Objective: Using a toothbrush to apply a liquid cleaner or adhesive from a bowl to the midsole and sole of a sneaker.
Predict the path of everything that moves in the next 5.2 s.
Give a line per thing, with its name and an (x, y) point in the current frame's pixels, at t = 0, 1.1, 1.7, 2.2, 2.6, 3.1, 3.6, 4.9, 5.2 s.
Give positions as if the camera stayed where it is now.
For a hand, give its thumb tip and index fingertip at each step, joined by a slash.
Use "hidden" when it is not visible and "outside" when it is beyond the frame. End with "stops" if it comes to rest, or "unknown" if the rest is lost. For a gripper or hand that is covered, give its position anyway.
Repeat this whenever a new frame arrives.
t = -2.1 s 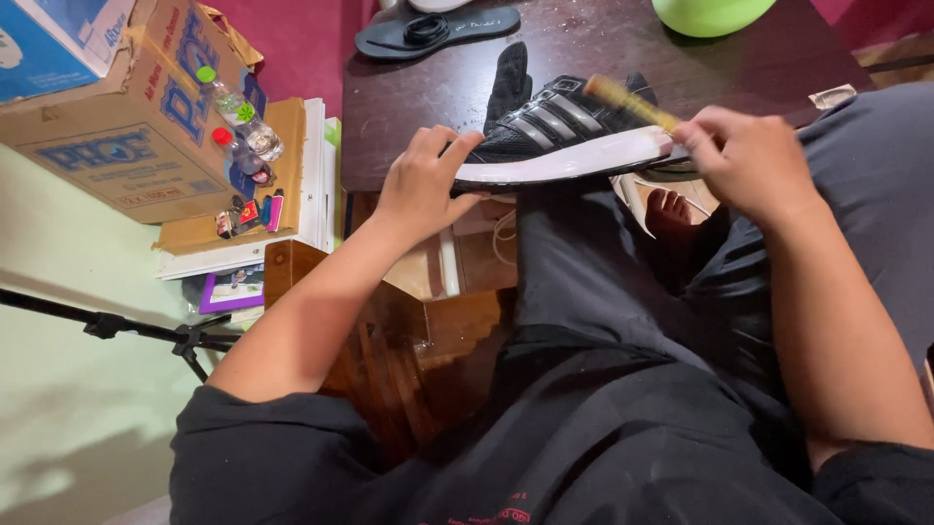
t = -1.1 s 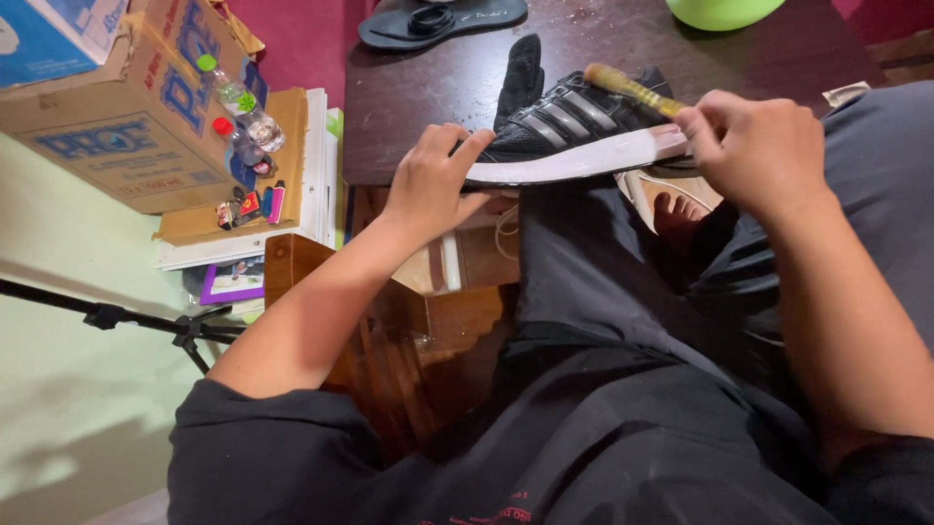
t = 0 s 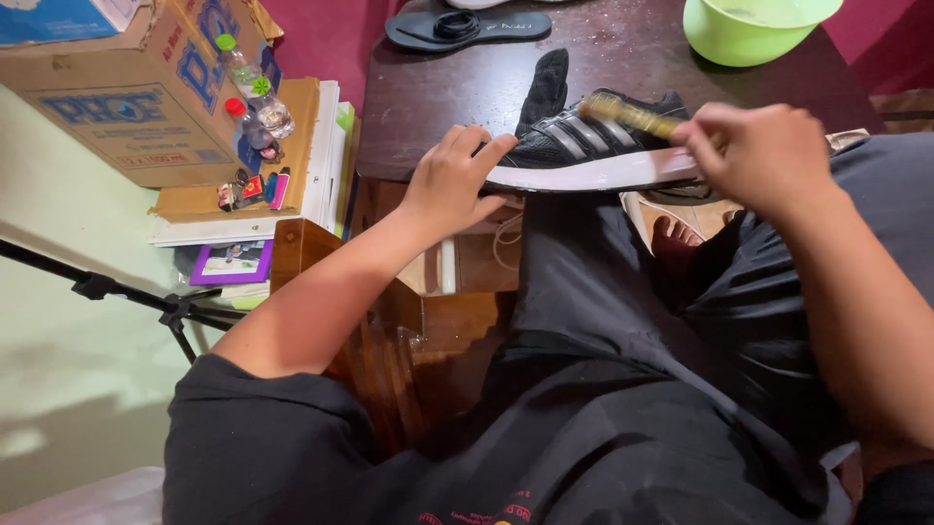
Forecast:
black sneaker with white midsole: (591, 146) (593, 151) (585, 136) (597, 131) stops
yellow toothbrush: (649, 122) (624, 119) (658, 123) (635, 128) (623, 147) (618, 155) (618, 164) (636, 151) (635, 153)
left hand: (500, 199)/(509, 145) (501, 201)/(508, 145) (513, 193)/(502, 139) (518, 179)/(532, 168) (508, 174)/(538, 176) (505, 174)/(533, 174) (505, 175)/(533, 174) (513, 197)/(533, 171) (502, 186)/(530, 169)
right hand: (675, 137)/(681, 153) (650, 123)/(675, 138) (687, 146)/(696, 155) (661, 143)/(690, 167) (650, 160)/(663, 171) (648, 170)/(675, 189) (651, 177)/(678, 202) (669, 164)/(679, 192) (672, 158)/(683, 178)

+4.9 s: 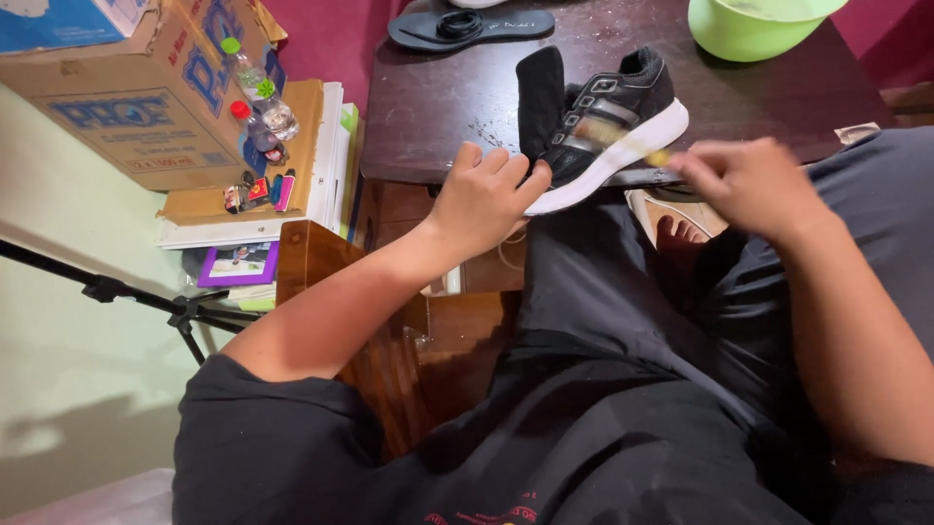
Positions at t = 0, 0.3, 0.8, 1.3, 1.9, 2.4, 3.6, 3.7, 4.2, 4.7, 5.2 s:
black sneaker with white midsole: (604, 130) (603, 126) (605, 126) (604, 124) (582, 117) (594, 122) (596, 124) (596, 125) (596, 123) (597, 120) (579, 123)
yellow toothbrush: (639, 149) (638, 151) (643, 153) (639, 164) (636, 151) (620, 164) (625, 151) (654, 114) (631, 130) (627, 140) (641, 141)
left hand: (516, 197)/(536, 170) (505, 185)/(532, 169) (524, 212)/(532, 163) (523, 210)/(532, 161) (527, 202)/(516, 155) (531, 210)/(524, 165) (532, 211)/(525, 169) (532, 209)/(525, 168) (533, 210)/(522, 169) (532, 206)/(524, 163) (526, 203)/(513, 151)
right hand: (672, 162)/(683, 189) (675, 155)/(686, 175) (675, 170)/(684, 194) (667, 175)/(682, 201) (667, 162)/(681, 188) (652, 175)/(675, 197) (662, 162)/(675, 186) (685, 132)/(703, 164) (659, 144)/(682, 171) (660, 151)/(686, 184) (671, 152)/(701, 188)

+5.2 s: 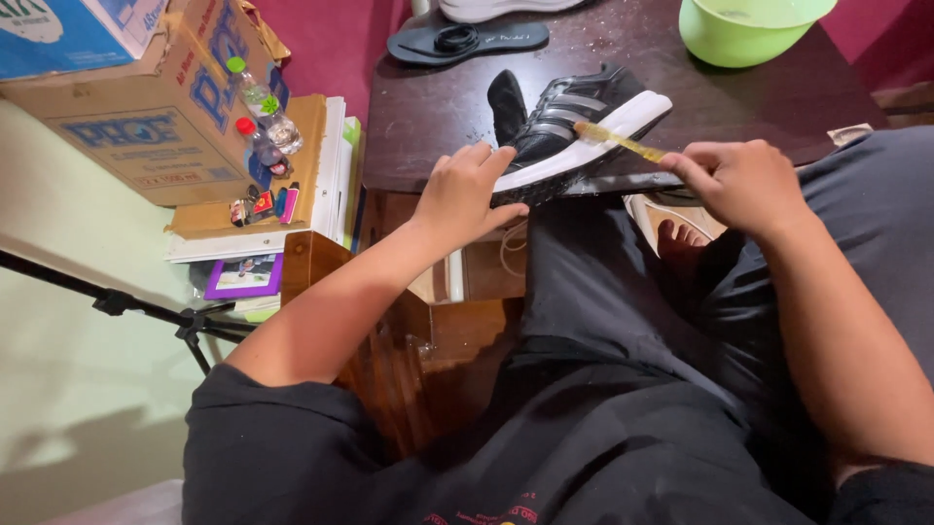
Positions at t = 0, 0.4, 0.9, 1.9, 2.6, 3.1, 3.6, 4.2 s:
black sneaker with white midsole: (572, 131) (574, 132) (590, 131) (586, 132) (561, 136) (560, 120) (506, 65) (578, 119)
yellow toothbrush: (635, 147) (634, 133) (616, 144) (655, 130) (628, 139) (648, 106) (684, 79) (692, 76)
left hand: (523, 210)/(508, 159) (523, 213)/(509, 163) (528, 217)/(523, 175) (514, 206)/(516, 158) (503, 209)/(494, 156) (505, 197)/(497, 147) (488, 135)/(445, 83) (519, 198)/(505, 152)
right hand: (664, 157)/(696, 192) (661, 142)/(683, 177) (650, 156)/(667, 173) (690, 146)/(709, 182) (656, 150)/(665, 175) (677, 122)/(692, 156) (717, 106)/(720, 138) (725, 103)/(729, 139)

